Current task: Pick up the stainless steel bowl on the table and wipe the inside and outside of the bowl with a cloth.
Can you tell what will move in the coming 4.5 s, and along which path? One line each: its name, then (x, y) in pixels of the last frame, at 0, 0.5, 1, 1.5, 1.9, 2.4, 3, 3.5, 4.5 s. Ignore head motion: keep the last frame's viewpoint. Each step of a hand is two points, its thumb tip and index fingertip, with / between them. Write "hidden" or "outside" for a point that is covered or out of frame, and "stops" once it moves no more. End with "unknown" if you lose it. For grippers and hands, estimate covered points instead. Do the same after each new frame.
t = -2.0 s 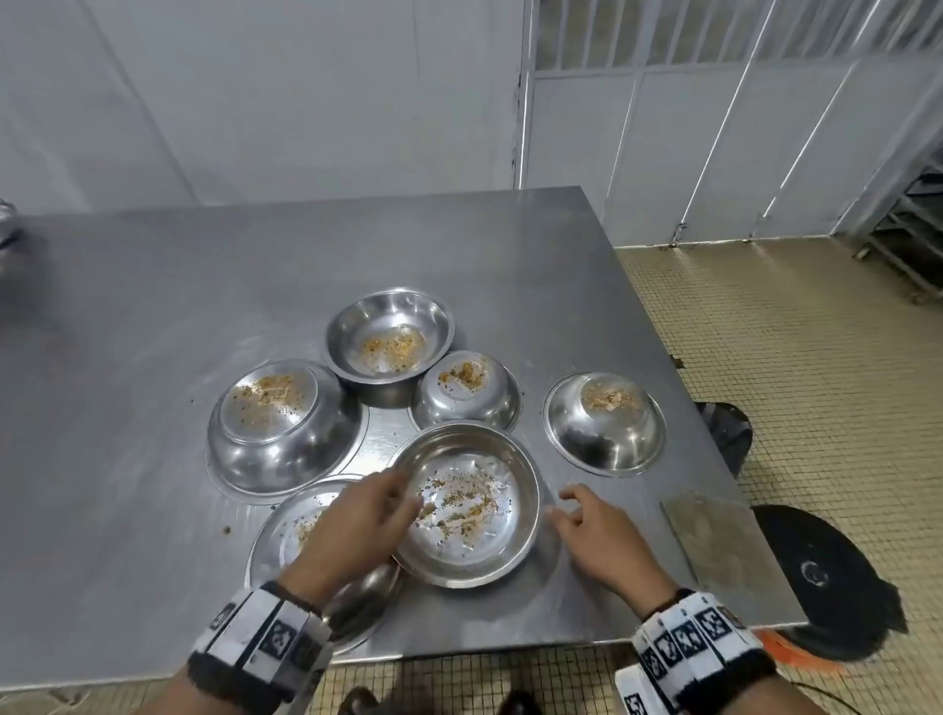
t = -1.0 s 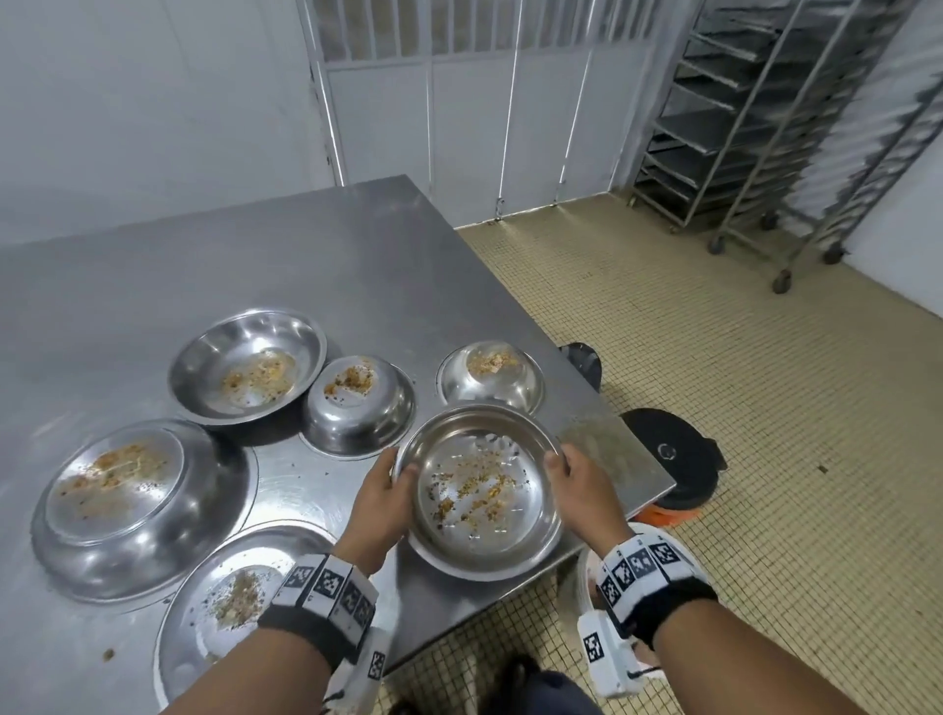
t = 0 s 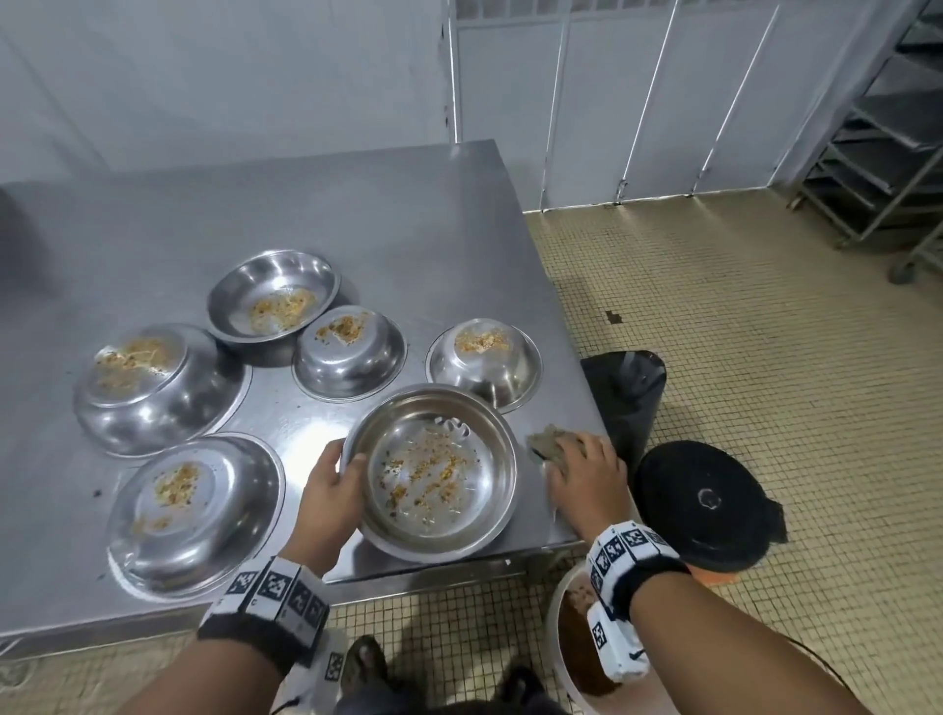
shallow stainless steel bowl: (432, 472) (471, 492) (556, 531) (620, 614) (696, 614) (785, 646) (758, 636) (763, 645) (778, 646)
grey-brown cloth: (547, 445) (594, 454) (618, 505) (649, 548) (679, 537) (746, 584) (726, 583) (771, 569) (767, 553)
left hand: (361, 456)/(372, 452) (406, 462)/(415, 455) (503, 463)/(513, 451) (576, 524)/(589, 517) (639, 520)/(649, 503) (706, 539)/(723, 530) (682, 535)/(701, 531) (692, 538)/(707, 530) (711, 527)/(731, 530)
right hand: (550, 465)/(559, 441) (587, 454)/(582, 450) (627, 514)/(625, 488) (649, 550)/(656, 519) (689, 548)/(681, 519) (750, 590)/(728, 555) (748, 587)/(724, 550) (794, 583)/(774, 553) (777, 565)/(759, 532)

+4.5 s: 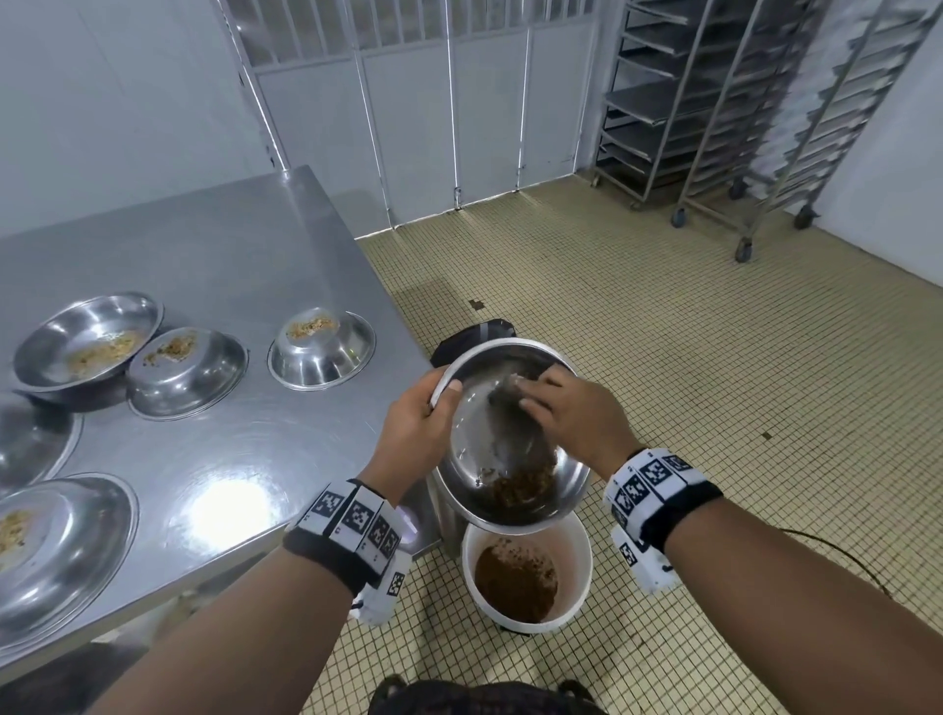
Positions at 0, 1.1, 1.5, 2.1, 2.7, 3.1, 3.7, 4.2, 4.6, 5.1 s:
shallow stainless steel bowl: (508, 436) (512, 413) (507, 409) (516, 413) (502, 421) (515, 420) (503, 423) (515, 412) (505, 406) (516, 405)
grey-brown cloth: (511, 391) (518, 381) (501, 412) (496, 457) (531, 438) (516, 454) (541, 481) (524, 437) (554, 453) (523, 449)
left hand: (456, 378)/(471, 376) (459, 361)/(473, 371) (452, 362)/(469, 360) (472, 366)/(484, 359) (464, 373)/(477, 361) (482, 371)/(493, 352) (465, 377)/(476, 359) (473, 365)/(483, 350) (457, 364)/(467, 346) (469, 357)/(479, 339)
right hand: (523, 399)/(517, 385) (533, 381)/(524, 371) (515, 426)/(505, 424) (496, 472)/(481, 465) (543, 434)/(538, 441) (515, 455)/(508, 452) (536, 487)/(524, 485) (524, 437)/(529, 439) (554, 463)/(547, 460) (523, 459)/(506, 451)

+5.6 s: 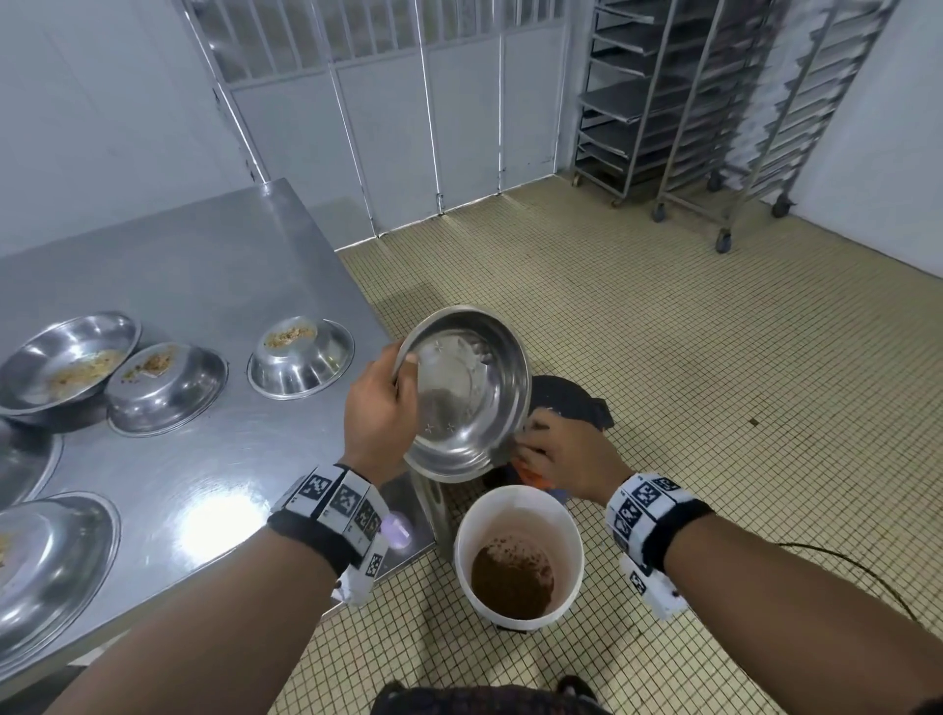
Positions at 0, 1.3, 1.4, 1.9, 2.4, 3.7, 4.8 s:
shallow stainless steel bowl: (463, 394) (460, 393) (458, 387) (461, 385) (454, 385) (439, 396) (470, 430)
grey-brown cloth: (513, 448) (497, 390) (493, 413) (469, 398) (487, 454) (520, 403) (501, 353)
left hand: (407, 353)/(419, 346) (402, 354)/(417, 353) (399, 348)/(414, 342) (402, 347)/(419, 341) (396, 348)/(410, 338) (378, 359)/(393, 354) (401, 382)/(420, 382)
right hand: (514, 446)/(504, 438) (501, 396)/(498, 390) (498, 415)/(501, 416) (487, 406)/(480, 405) (489, 464)/(490, 459) (521, 410)/(522, 393) (504, 325)/(518, 334)

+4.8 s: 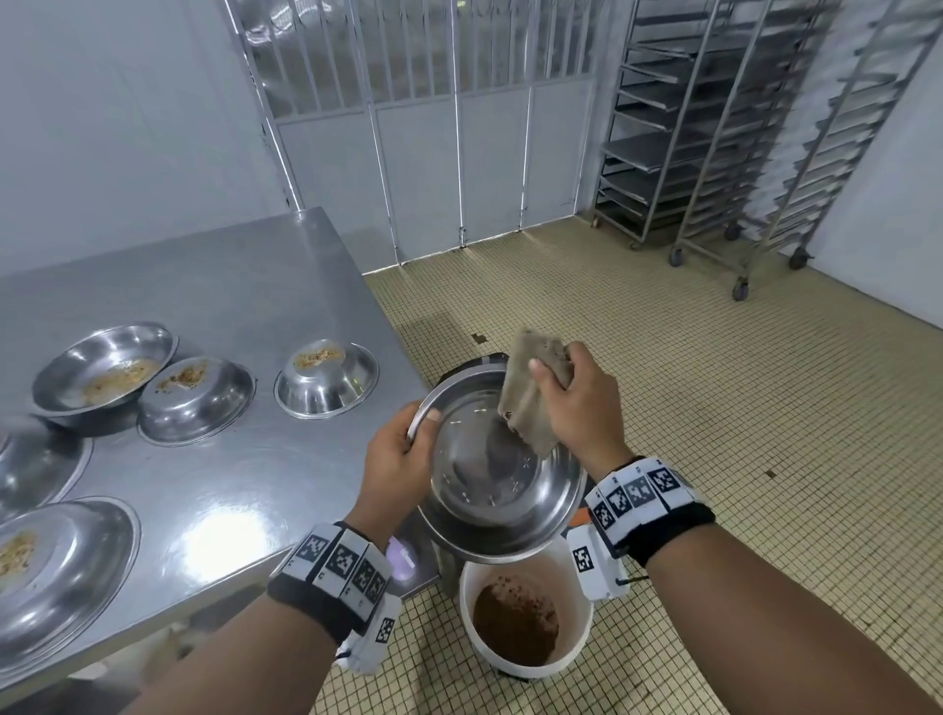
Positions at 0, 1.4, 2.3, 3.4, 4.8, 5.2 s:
shallow stainless steel bowl: (497, 463) (503, 475) (506, 429) (510, 418) (509, 442) (506, 435)
grey-brown cloth: (530, 389) (553, 430) (567, 395) (575, 409) (567, 407) (562, 396)
left hand: (433, 410)/(450, 412) (445, 407)/(460, 417) (441, 388)/(457, 388) (444, 378)/(461, 388) (446, 395)/(463, 406) (443, 388)/(457, 403)
right hand: (535, 362)/(548, 371) (533, 413)/(545, 414) (554, 377)/(568, 379) (561, 388)/(580, 389) (555, 397)/(568, 381) (551, 388)/(567, 389)

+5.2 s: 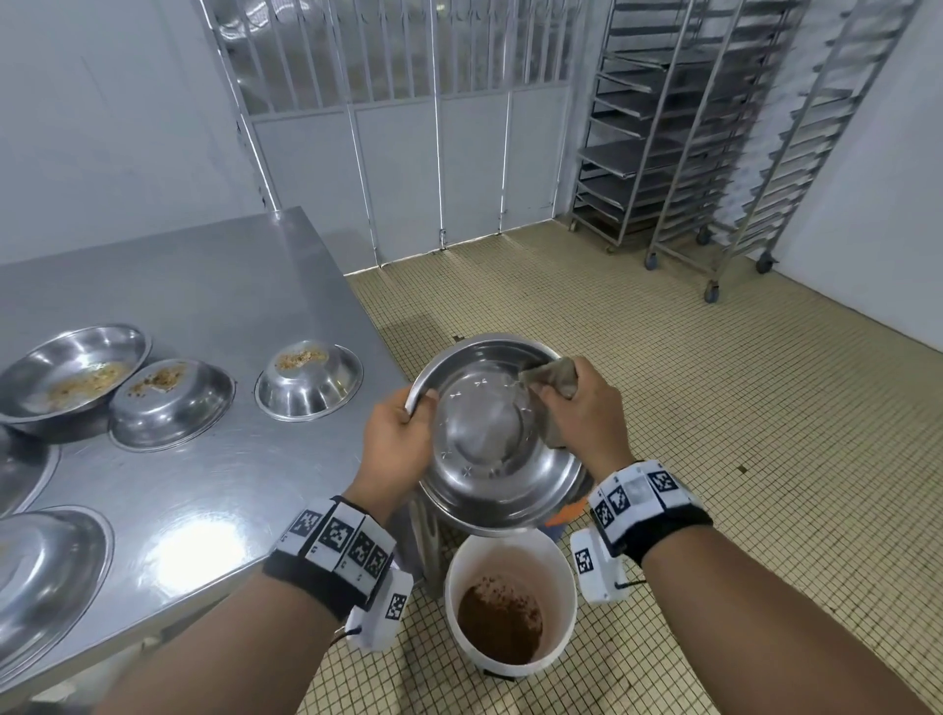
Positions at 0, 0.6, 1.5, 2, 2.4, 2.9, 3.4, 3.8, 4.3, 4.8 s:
shallow stainless steel bowl: (495, 433) (496, 437) (492, 424) (505, 430) (506, 413) (505, 375) (508, 369) (517, 378) (525, 397) (506, 380)
grey-brown cloth: (550, 394) (550, 399) (554, 400) (553, 379) (559, 370) (578, 365) (574, 371) (584, 364) (580, 362) (569, 400)
left hand: (433, 387)/(447, 402) (432, 393)/(444, 411) (435, 371)/(448, 387) (449, 369)/(464, 369) (446, 359)/(465, 364) (447, 346)/(456, 330) (453, 322)/(469, 329) (460, 326)/(471, 345) (471, 340)/(478, 364) (450, 335)/(463, 354)
right hand: (539, 386)/(554, 387) (534, 389)/(551, 388) (545, 390)/(557, 387) (544, 372)/(559, 369) (550, 360)/(564, 357) (567, 350)/(582, 351) (565, 354)/(583, 351) (576, 349)/(594, 345) (571, 350)/(588, 347) (551, 392)/(581, 383)

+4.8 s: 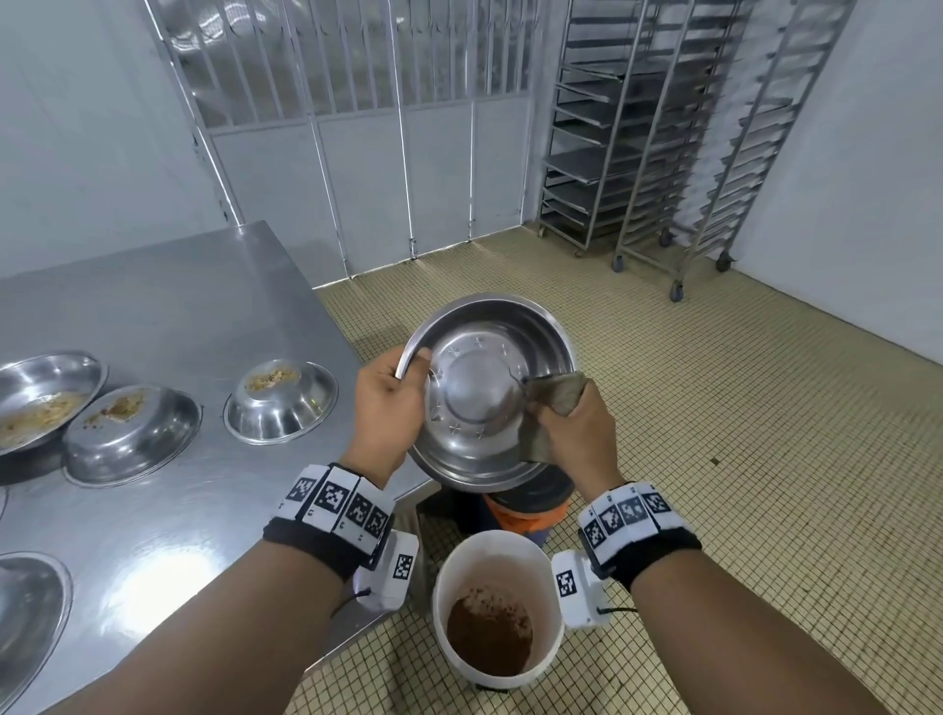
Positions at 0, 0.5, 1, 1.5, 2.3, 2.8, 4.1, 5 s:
shallow stainless steel bowl: (485, 392) (493, 412) (489, 388) (490, 390) (492, 394) (491, 370) (496, 422) (487, 417)
grey-brown cloth: (548, 408) (555, 386) (559, 360) (557, 364) (549, 354) (558, 352) (539, 371) (543, 376)
left hand: (426, 350)/(440, 368) (429, 364)/(440, 388) (426, 364)/(435, 350) (418, 357)/(437, 375) (438, 344)/(452, 356) (427, 333)/(441, 351) (437, 364)/(443, 384) (426, 365)/(437, 387)
right hand: (530, 401)/(559, 391) (544, 377)/(562, 370) (544, 356)/(562, 347) (540, 352)/(559, 343) (551, 347)/(556, 344) (548, 342)/(568, 333) (525, 367)/(544, 356) (529, 367)/(542, 361)

